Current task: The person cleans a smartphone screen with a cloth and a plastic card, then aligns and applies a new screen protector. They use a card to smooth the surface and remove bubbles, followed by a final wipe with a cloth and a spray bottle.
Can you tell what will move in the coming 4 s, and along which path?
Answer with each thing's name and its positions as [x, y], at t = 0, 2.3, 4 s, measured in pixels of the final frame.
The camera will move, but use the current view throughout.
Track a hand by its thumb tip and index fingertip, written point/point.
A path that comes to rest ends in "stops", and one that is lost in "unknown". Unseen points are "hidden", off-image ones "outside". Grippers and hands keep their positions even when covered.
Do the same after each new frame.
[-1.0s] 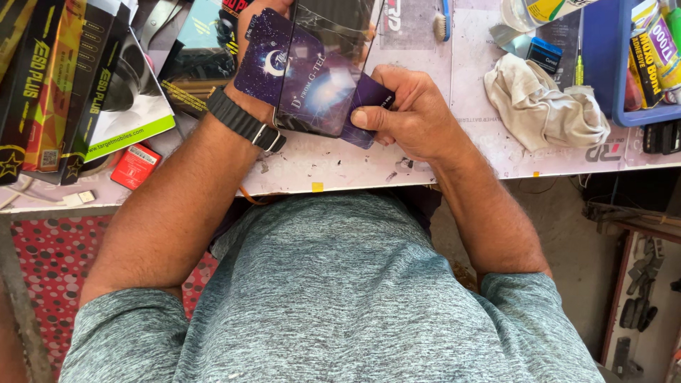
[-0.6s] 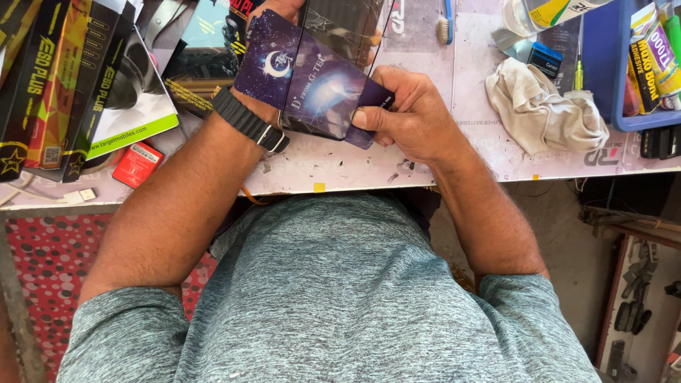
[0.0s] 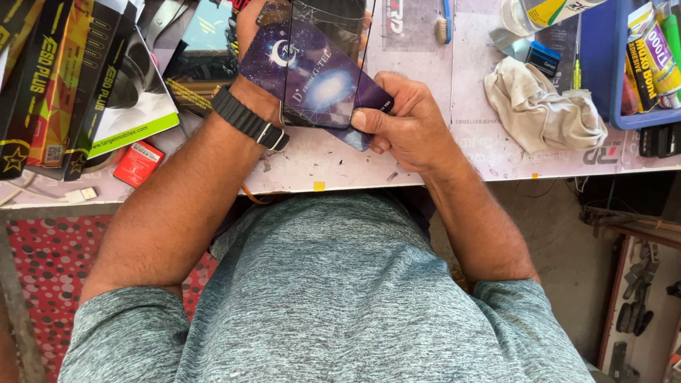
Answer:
black smartphone: [322, 51] [323, 40] [344, 95]
purple galaxy-print plastic card: [315, 79] outside [456, 114]
off-white cloth: [543, 105] [543, 105] [610, 180]
left hand: outside outside [346, 36]/[349, 66]
right hand: [357, 116]/[364, 116] [514, 50]/[532, 21] [657, 137]/[660, 118]

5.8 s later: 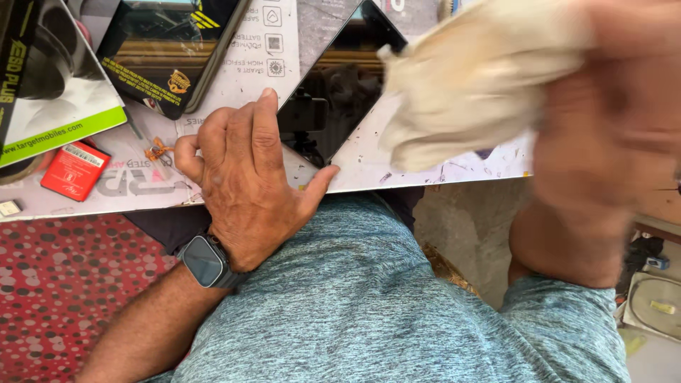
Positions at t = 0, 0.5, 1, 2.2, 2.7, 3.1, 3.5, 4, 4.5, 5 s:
off-white cloth: [473, 80] [341, 88] [316, 147] [309, 138] [578, 102] stops
clear spray bottle: outside outside outside outside outside outside [470, 206] [491, 156] [398, 147] [400, 137]
left hand: [328, 169]/[265, 98] [327, 165]/[236, 95] [317, 159]/[221, 93] [320, 157]/[224, 95] [334, 166]/[247, 97] [337, 174]/[270, 94] [343, 180]/[283, 101] [346, 170]/[282, 94] [340, 160]/[254, 98] [339, 164]/[259, 96]
right hand: [531, 65]/[535, 34] [340, 110]/[326, 87] [324, 163]/[290, 138] [322, 158]/[288, 134] [644, 89]/outside outside [590, 249]/[602, 133] [461, 211]/[573, 119] [381, 180]/[368, 107] [376, 169]/[380, 88]

